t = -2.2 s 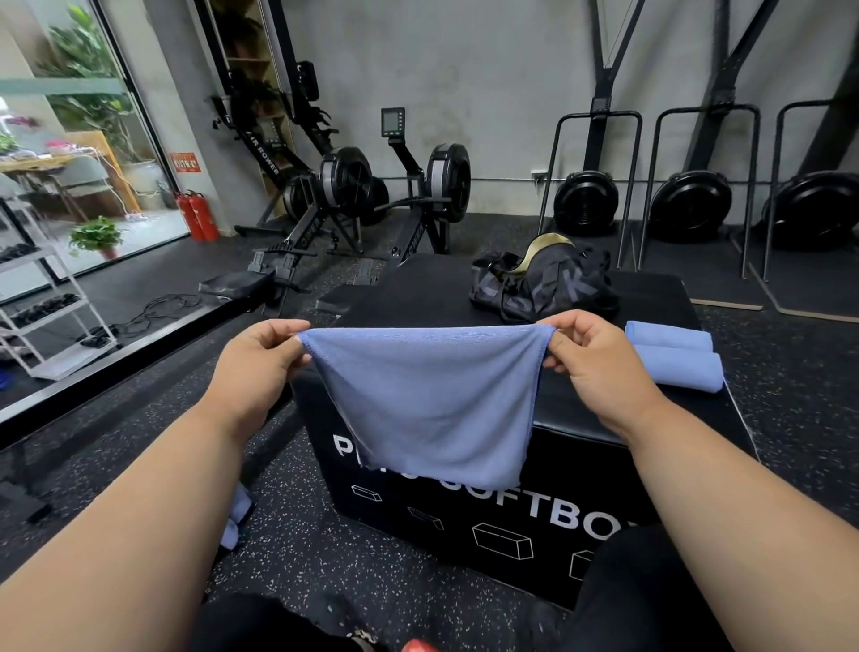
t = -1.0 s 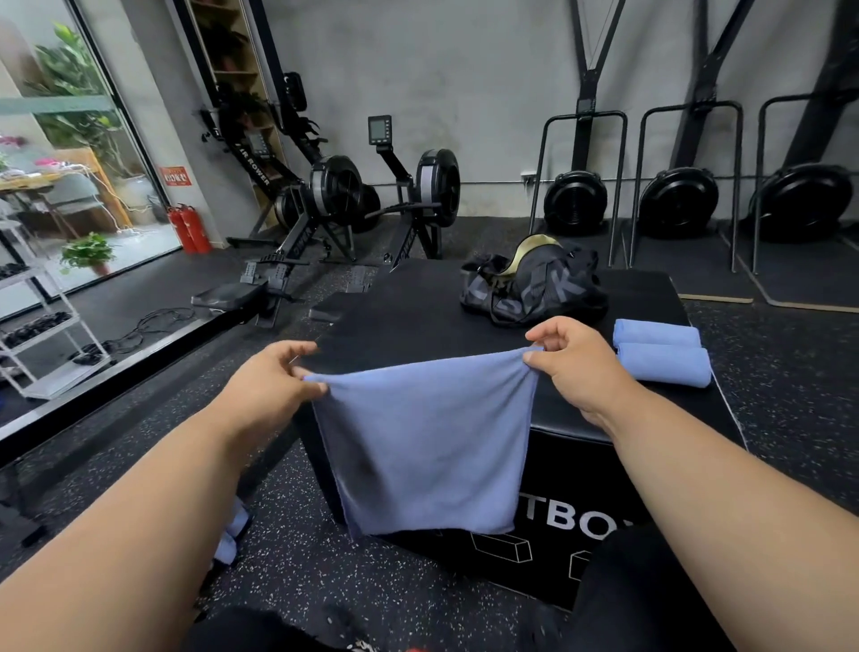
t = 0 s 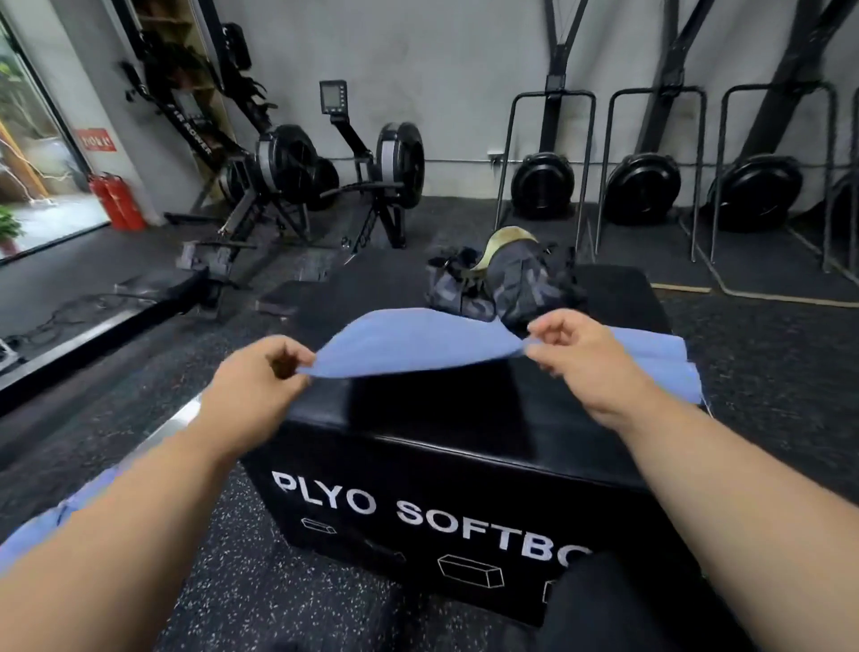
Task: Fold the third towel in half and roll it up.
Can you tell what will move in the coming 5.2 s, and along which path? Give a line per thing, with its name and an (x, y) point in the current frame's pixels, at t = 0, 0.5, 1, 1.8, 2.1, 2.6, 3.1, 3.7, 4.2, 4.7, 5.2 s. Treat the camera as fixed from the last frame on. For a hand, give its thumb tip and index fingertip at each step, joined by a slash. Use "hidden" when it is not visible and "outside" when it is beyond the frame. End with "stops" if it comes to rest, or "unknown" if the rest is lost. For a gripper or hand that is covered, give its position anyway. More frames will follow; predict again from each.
blue microfiber towel: (416, 343) (404, 430) (385, 446) (376, 445) (374, 447) (373, 443) (365, 444) (361, 442) (363, 441) (368, 442) (380, 467)
left hand: (302, 381)/(311, 370) (335, 415)/(337, 403) (334, 407)/(329, 389) (311, 395)/(310, 399) (311, 395)/(309, 395) (304, 395)/(297, 402) (285, 400)/(289, 393) (280, 396)/(280, 396) (282, 395)/(280, 403) (290, 400)/(287, 405) (278, 448)/(277, 430)
right hand: (531, 355)/(532, 338) (493, 399)/(493, 393) (432, 401)/(431, 394) (426, 419)/(430, 409) (432, 421)/(443, 419) (423, 400)/(427, 400) (413, 397)/(418, 394) (427, 403)/(427, 405) (428, 401)/(431, 403) (434, 388)/(437, 391) (472, 413)/(469, 391)

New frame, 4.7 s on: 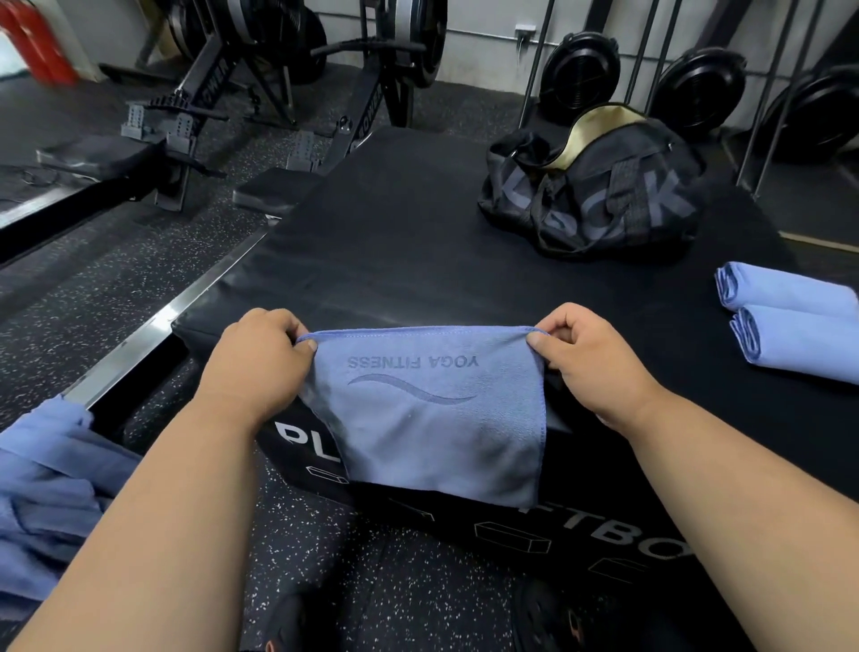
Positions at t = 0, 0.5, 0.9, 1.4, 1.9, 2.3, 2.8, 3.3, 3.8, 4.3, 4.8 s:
blue microfiber towel: (429, 410) (491, 481) outside outside outside outside outside outside outside outside outside
left hand: (308, 340)/(305, 348) (321, 450)/(308, 403) (281, 633)/(264, 576) outside outside outside outside outside outside outside (493, 552)/(509, 480)
right hand: (530, 338)/(536, 344) (643, 400)/(643, 363) (750, 528)/(746, 522) outside outside outside outside outside outside outside (824, 627)/(745, 567)

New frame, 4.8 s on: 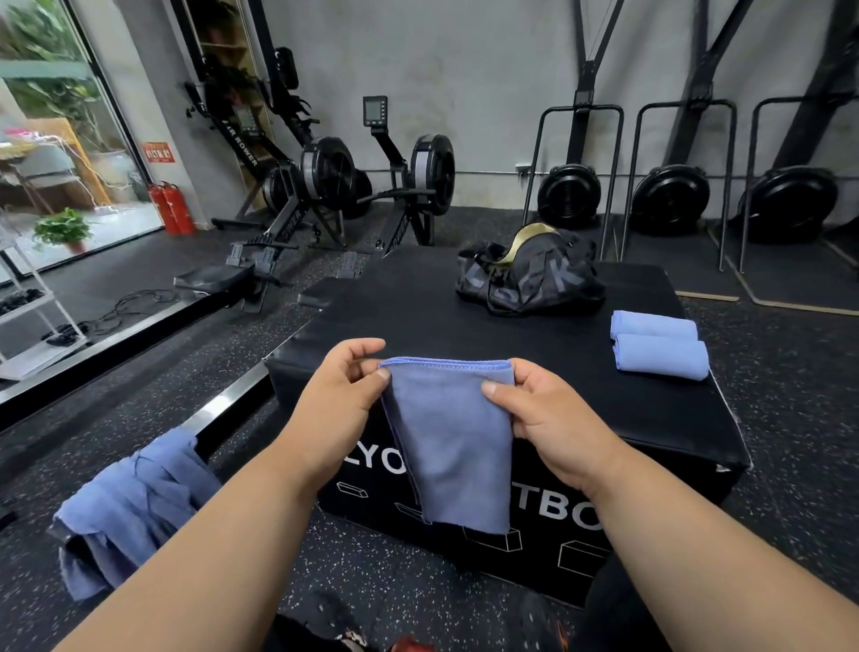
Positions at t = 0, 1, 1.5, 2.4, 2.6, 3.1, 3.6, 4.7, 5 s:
blue microfiber towel: (454, 441) (493, 218) (434, 367) (416, 365) (414, 362) (417, 362) (416, 354) (420, 367) (420, 368)
left hand: (383, 371)/(385, 345) (437, 161)/(454, 155) (359, 404)/(369, 397) (347, 353)/(338, 340) (344, 357)/(338, 339) (349, 342)/(352, 348) (349, 336)/(346, 354) (343, 346)/(342, 358) (344, 348)/(345, 356)
right hand: (485, 389)/(477, 386) (523, 162)/(523, 158) (471, 383)/(471, 376) (464, 326)/(476, 327) (471, 321)/(479, 321) (472, 317)/(479, 323) (482, 303)/(483, 316) (477, 322)/(483, 330) (475, 325)/(483, 331)

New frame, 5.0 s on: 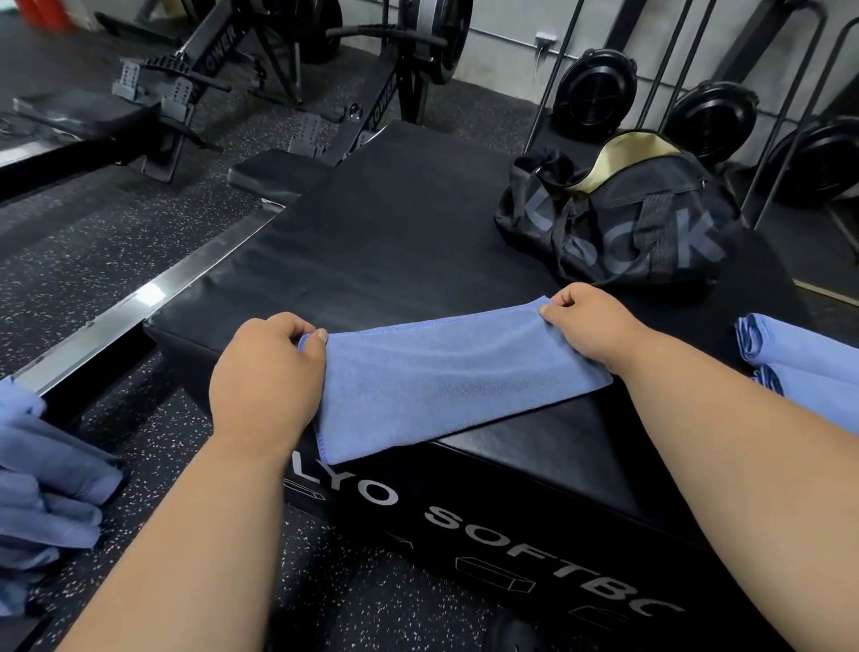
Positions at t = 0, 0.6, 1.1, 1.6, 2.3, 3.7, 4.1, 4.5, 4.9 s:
blue microfiber towel: (450, 376) (455, 372) (489, 378) (565, 412) (485, 363) (476, 360) (465, 348) (459, 351) (458, 352)
left hand: (313, 329)/(315, 343) (322, 350)/(308, 346) (354, 360)/(356, 373) (397, 359)/(397, 368) (356, 325)/(319, 288) (428, 374)/(386, 323) (413, 367)/(373, 333) (391, 371)/(364, 329) (397, 385)/(362, 329)
right hand: (546, 306)/(554, 316) (551, 302)/(565, 305) (629, 294)/(630, 262) (765, 336)/(766, 306) (594, 278)/(601, 243) (607, 341)/(594, 308) (578, 305)/(559, 274) (557, 289)/(562, 263) (444, 383)/(450, 318)

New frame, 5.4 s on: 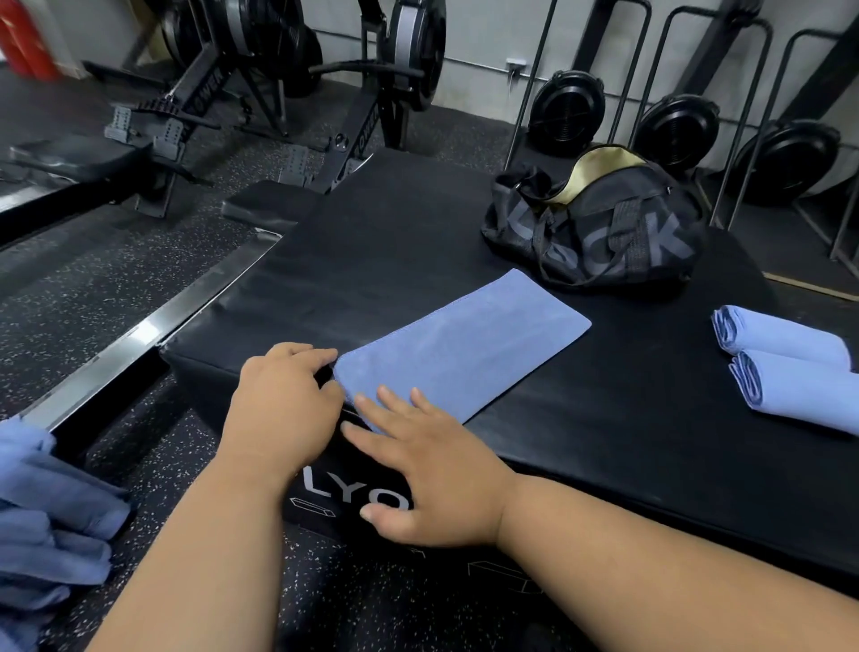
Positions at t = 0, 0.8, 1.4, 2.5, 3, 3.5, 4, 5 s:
blue microfiber towel: (454, 355) (469, 365) (513, 384) (517, 381) (515, 381) (511, 383) (514, 391) (508, 398)
left hand: (329, 380)/(335, 351) (374, 431)/(399, 381) (446, 414)/(427, 433) (481, 395)/(489, 371) (487, 440)/(501, 409) (457, 438)/(477, 395) (469, 437)/(488, 434) (450, 393)/(453, 359)
right hand: (366, 503)/(346, 415) (446, 449)/(423, 424) (558, 438)/(551, 448) (547, 408)/(550, 407) (545, 412)/(546, 403) (554, 418)/(545, 400) (554, 459)/(541, 427) (559, 404)/(566, 379)

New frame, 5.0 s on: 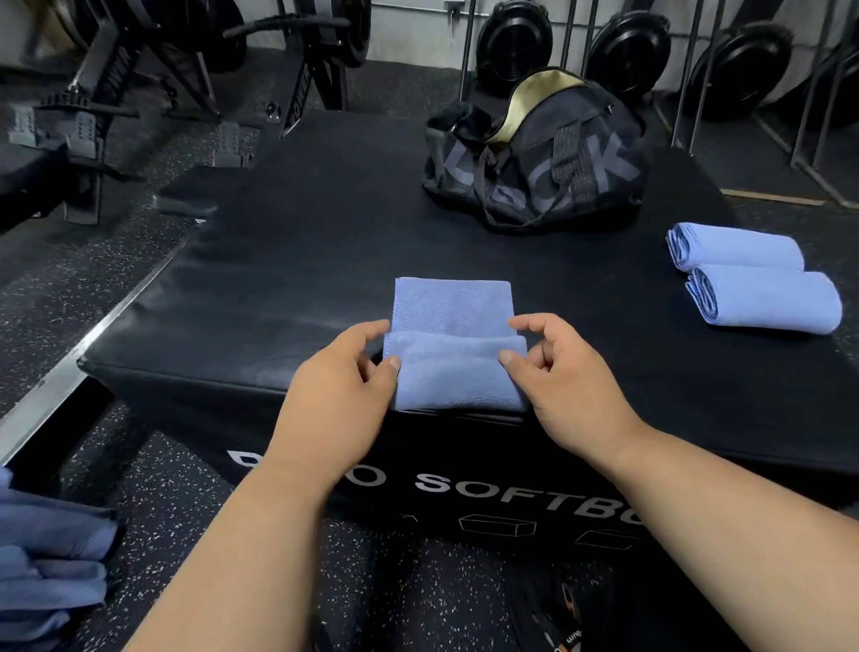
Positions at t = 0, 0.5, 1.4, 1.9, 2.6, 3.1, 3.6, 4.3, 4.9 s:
blue microfiber towel: (454, 352) (457, 349) (452, 361) (445, 371) (447, 367) (436, 371) (470, 373) (666, 369) (788, 376)
left hand: (391, 357)/(391, 321) (460, 383)/(458, 348) (403, 340)/(396, 318) (389, 342)/(375, 372) (433, 357)/(426, 331) (391, 348)/(393, 326) (412, 351)/(400, 349) (555, 356)/(551, 335) (598, 349)/(552, 305)
right hand: (507, 350)/(512, 323) (506, 351)/(504, 322) (504, 339)/(508, 363) (494, 344)/(482, 313) (473, 360)/(453, 322) (471, 361)/(453, 326) (516, 370)/(492, 341) (623, 402)/(627, 355) (720, 383)/(731, 353)

